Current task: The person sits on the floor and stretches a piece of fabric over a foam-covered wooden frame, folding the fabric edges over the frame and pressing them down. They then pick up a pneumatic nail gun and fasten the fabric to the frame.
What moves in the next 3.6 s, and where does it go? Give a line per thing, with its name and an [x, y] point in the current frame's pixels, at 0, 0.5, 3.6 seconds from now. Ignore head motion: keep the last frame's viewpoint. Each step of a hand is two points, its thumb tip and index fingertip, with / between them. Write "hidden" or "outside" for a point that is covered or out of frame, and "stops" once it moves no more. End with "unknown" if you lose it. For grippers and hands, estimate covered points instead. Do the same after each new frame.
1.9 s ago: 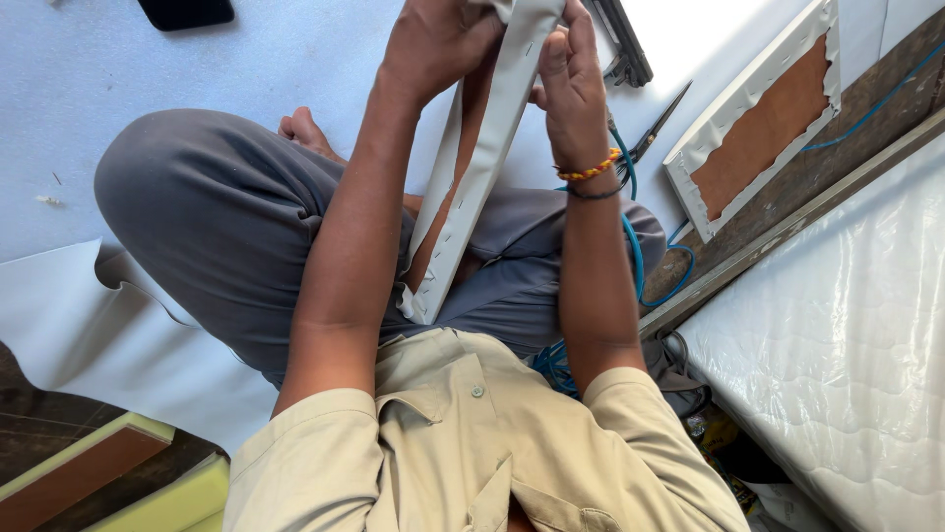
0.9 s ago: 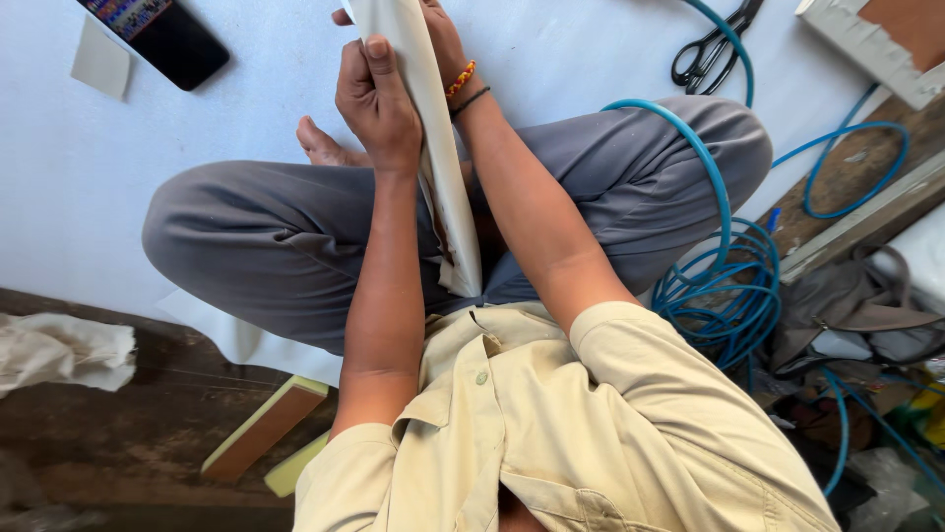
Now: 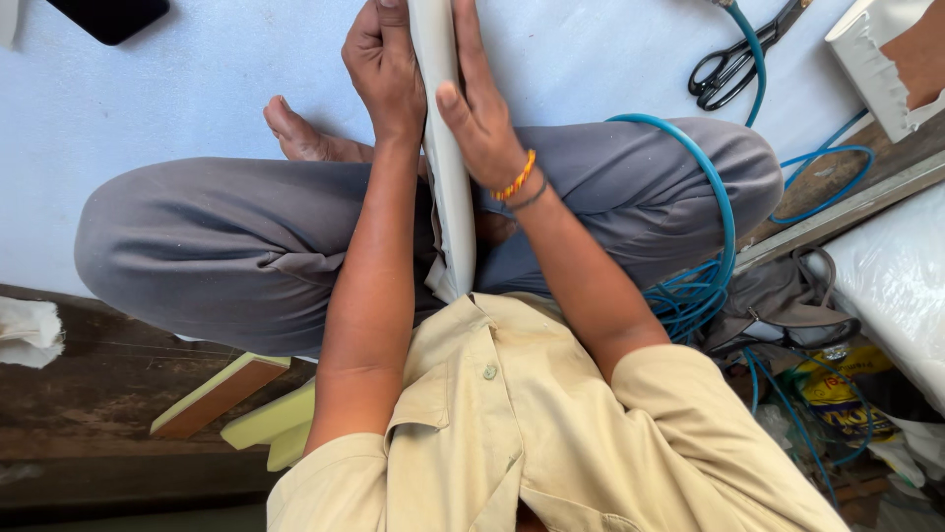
fabric-covered wooden frame: [444, 136] [452, 179] hidden
right hand: [433, 105]/[460, 21] [387, 74]/[427, 8] [693, 34]/[713, 3]

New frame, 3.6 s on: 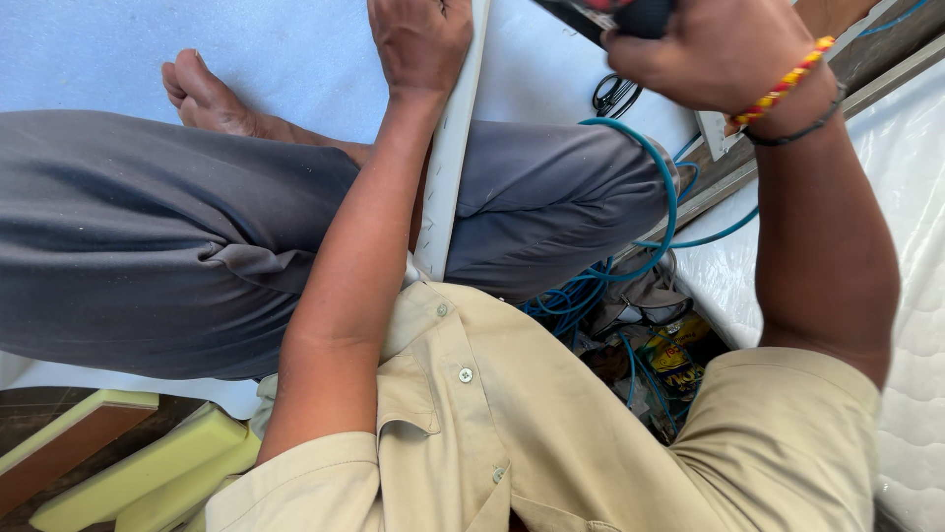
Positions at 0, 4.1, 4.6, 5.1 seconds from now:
fabric-covered wooden frame: hidden hidden [442, 142] [433, 100]
gray and red pneumatic nail gun: [613, 15] [490, 84] [490, 62] outside
right hand: [632, 46]/[646, 23] [536, 124]/[565, 99] [547, 93]/[572, 82] outside

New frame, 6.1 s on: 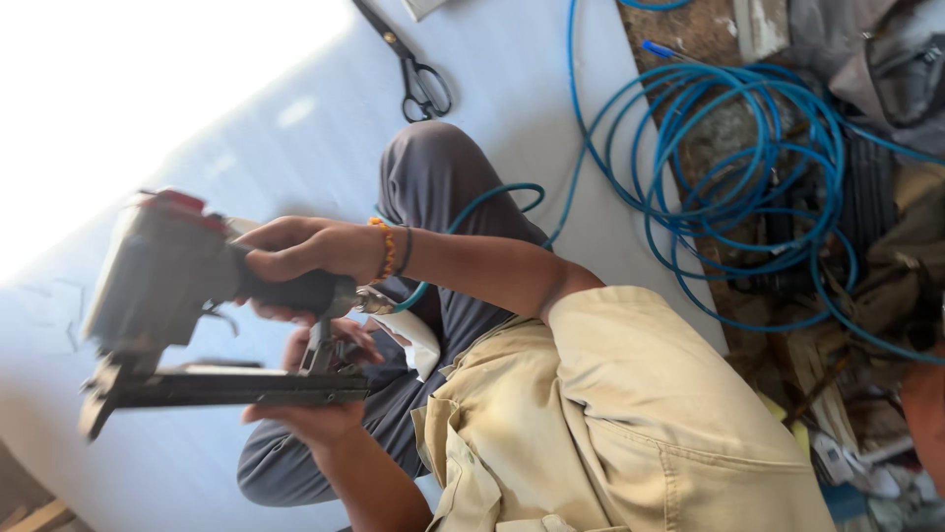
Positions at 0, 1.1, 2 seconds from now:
gray and red pneumatic nail gun: [192, 300] [270, 183] [238, 223]
left hand: [247, 424]/[328, 328] [422, 345]/[423, 299] [227, 426]/[223, 342]
right hand: [255, 258]/[232, 296] [276, 115]/[241, 180] [270, 202]/[277, 234]

